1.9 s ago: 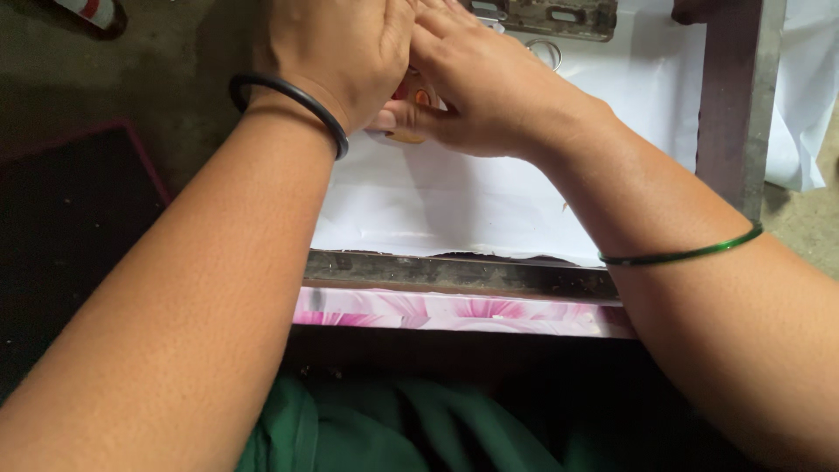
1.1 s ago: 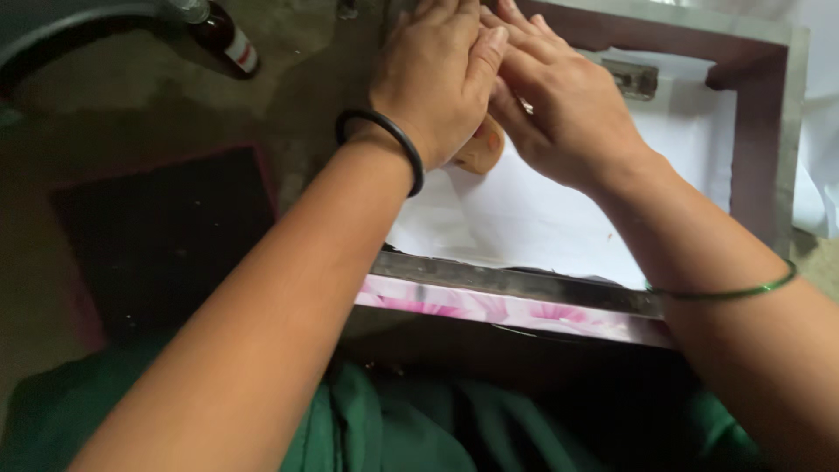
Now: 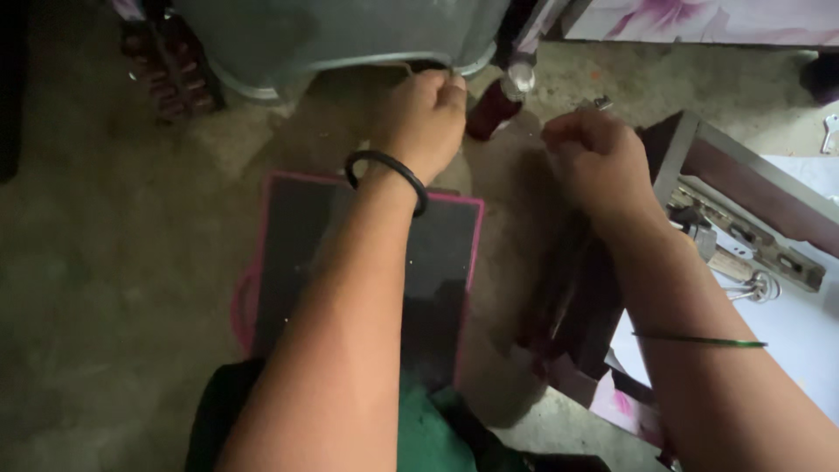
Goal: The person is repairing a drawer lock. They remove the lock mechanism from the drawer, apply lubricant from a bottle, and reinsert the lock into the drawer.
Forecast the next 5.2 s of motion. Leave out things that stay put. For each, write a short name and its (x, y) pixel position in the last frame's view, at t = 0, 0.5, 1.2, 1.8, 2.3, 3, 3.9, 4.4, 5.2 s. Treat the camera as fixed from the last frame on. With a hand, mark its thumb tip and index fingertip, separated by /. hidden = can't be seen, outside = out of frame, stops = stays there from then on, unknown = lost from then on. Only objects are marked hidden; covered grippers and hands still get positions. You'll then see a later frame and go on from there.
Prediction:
brown glass bottle with silver cap: (498, 104) (485, 104) (449, 96) (440, 114) stops
small flat metal bracket: (600, 104) (600, 104) (600, 104) (600, 104) hidden hidden hidden hidden (700, 298)
left hand: (459, 82)/(454, 96) (476, 129)/(478, 79) (444, 117)/(431, 72) (495, 168)/(496, 146) (490, 164)/(490, 138) (489, 164)/(473, 129) (577, 182)/(586, 170) (803, 244)/(812, 220) (720, 263)/(726, 241)
right hand: (559, 152)/(545, 129) (510, 140)/(511, 108) (489, 157)/(469, 108) (517, 126)/(519, 110) (524, 154)/(508, 121) (516, 177)/(515, 151) (606, 164)/(598, 159) (757, 263)/(751, 247) (732, 292)/(727, 295)

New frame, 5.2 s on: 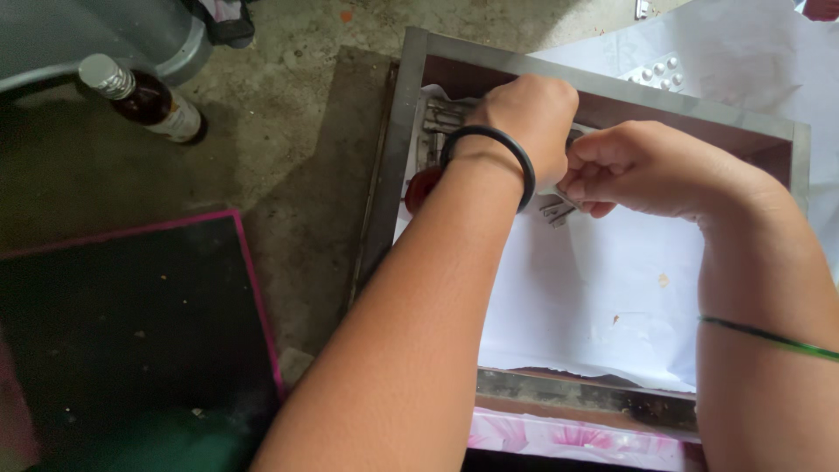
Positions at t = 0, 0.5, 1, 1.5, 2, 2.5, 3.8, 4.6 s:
left hand: (549, 157)/(552, 127) (555, 161)/(553, 138) (549, 168)/(550, 146) (537, 170)/(548, 152) (537, 173)/(544, 152) (539, 175)/(543, 152) (552, 163)/(563, 157) (553, 101)/(549, 87)
right hand: (571, 186)/(573, 191) (577, 181)/(571, 178) (579, 181)/(569, 174) (569, 170)/(572, 155) (572, 182)/(580, 165) (569, 187)/(575, 173) (575, 171)/(580, 162) (570, 105)/(570, 104)

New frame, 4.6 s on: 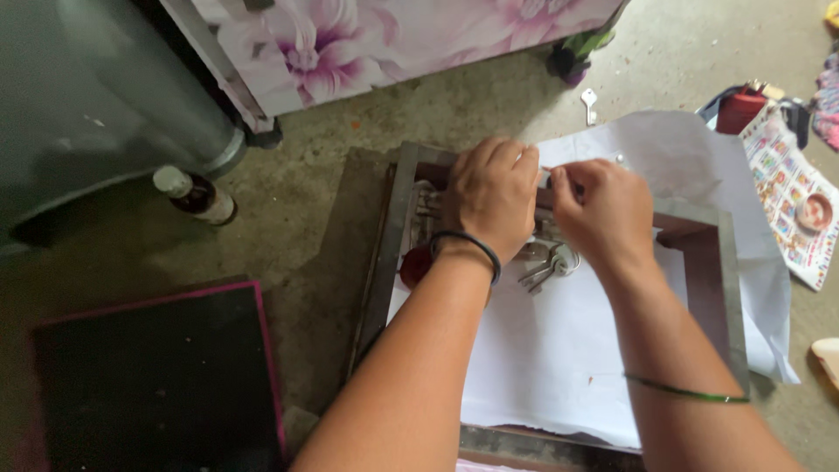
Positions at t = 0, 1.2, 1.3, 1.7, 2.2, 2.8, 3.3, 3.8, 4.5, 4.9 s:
small flat metal bracket: (589, 106) hidden hidden hidden (541, 151) hidden hidden (548, 252) hidden hidden
left hand: (536, 174)/(532, 164) (529, 178)/(519, 153) (529, 177)/(517, 153) (530, 176)/(518, 153) (538, 190)/(529, 147) (526, 203)/(531, 192) (524, 258)/(525, 234) (521, 251)/(529, 229) (535, 220)/(538, 223) (532, 224)/(535, 225)
right hand: (554, 172)/(555, 170) (515, 153)/(527, 144) (515, 151)/(526, 138) (517, 154)/(516, 143) (542, 157)/(546, 142) (545, 206)/(557, 182) (548, 230)/(543, 220) (559, 235)/(557, 242) (565, 220)/(570, 218) (564, 250)/(558, 225)

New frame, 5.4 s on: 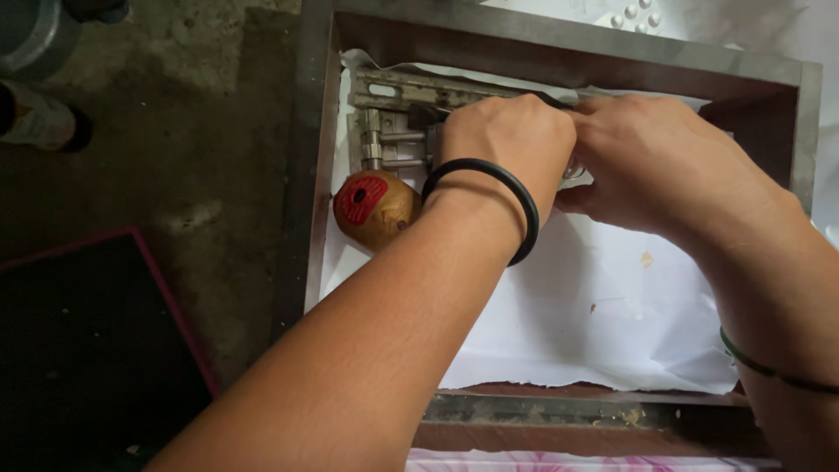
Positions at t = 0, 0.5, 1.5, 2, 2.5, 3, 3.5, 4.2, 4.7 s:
left hand: (526, 181)/(536, 163) (522, 163)/(531, 149) (535, 150)/(549, 115) (550, 144)/(563, 102) (558, 136)/(574, 95) (585, 118)/(584, 86) unknown
right hand: (560, 204)/(557, 164) (564, 169)/(579, 144) (568, 163)/(580, 114) (587, 157)/(602, 115) (595, 151)/(628, 115) (593, 201)/(617, 156) unknown

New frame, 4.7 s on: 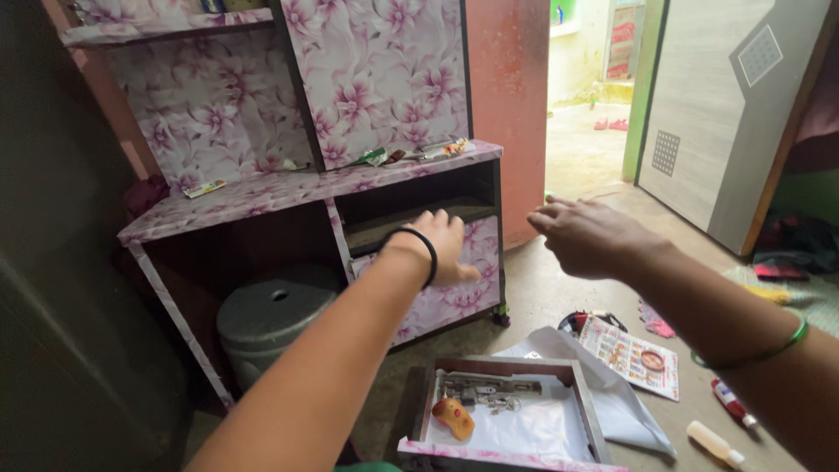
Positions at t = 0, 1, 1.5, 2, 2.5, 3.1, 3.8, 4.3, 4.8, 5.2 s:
silver nail clipper: (430, 155) (430, 155) (430, 155) (430, 159) (431, 163) (423, 155) (446, 260) (491, 303) (494, 370) (485, 400)
left hand: (473, 280)/(451, 227) (397, 195)/(379, 151) (401, 184)/(383, 142) (400, 175)/(387, 140) (390, 154)/(390, 152) (385, 141)/(384, 141) (417, 241)/(421, 243) (461, 301)/(459, 303) (471, 365)/(470, 358) (457, 386)/(463, 383)
right hand: (547, 244)/(536, 223) (444, 195)/(429, 173) (414, 159)/(402, 132) (406, 156)/(394, 151) (419, 151)/(409, 145) (413, 144)/(399, 129) (427, 255)/(422, 242) (475, 310)/(471, 301) (480, 367)/(479, 356) (478, 388)/(474, 383)

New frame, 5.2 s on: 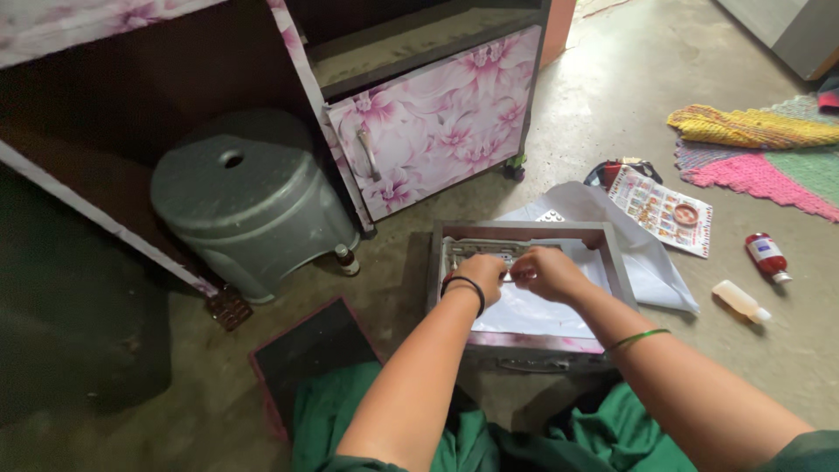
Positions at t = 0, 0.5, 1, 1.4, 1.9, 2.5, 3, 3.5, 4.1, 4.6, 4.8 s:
silver nail clipper: (507, 277) (482, 249) hidden hidden hidden hidden hidden hidden hidden hidden hidden
left hand: (495, 283)/(502, 278) (469, 261)/(472, 248) (478, 262)/(473, 231) (513, 219)/(491, 201) (497, 36)/outside outside outside outside outside outside outside
right hand: (520, 283)/(514, 277) (497, 252)/(493, 252) (496, 249)/(495, 225) (516, 213)/(512, 180) (496, 78)/(499, 39) outside outside outside outside outside outside

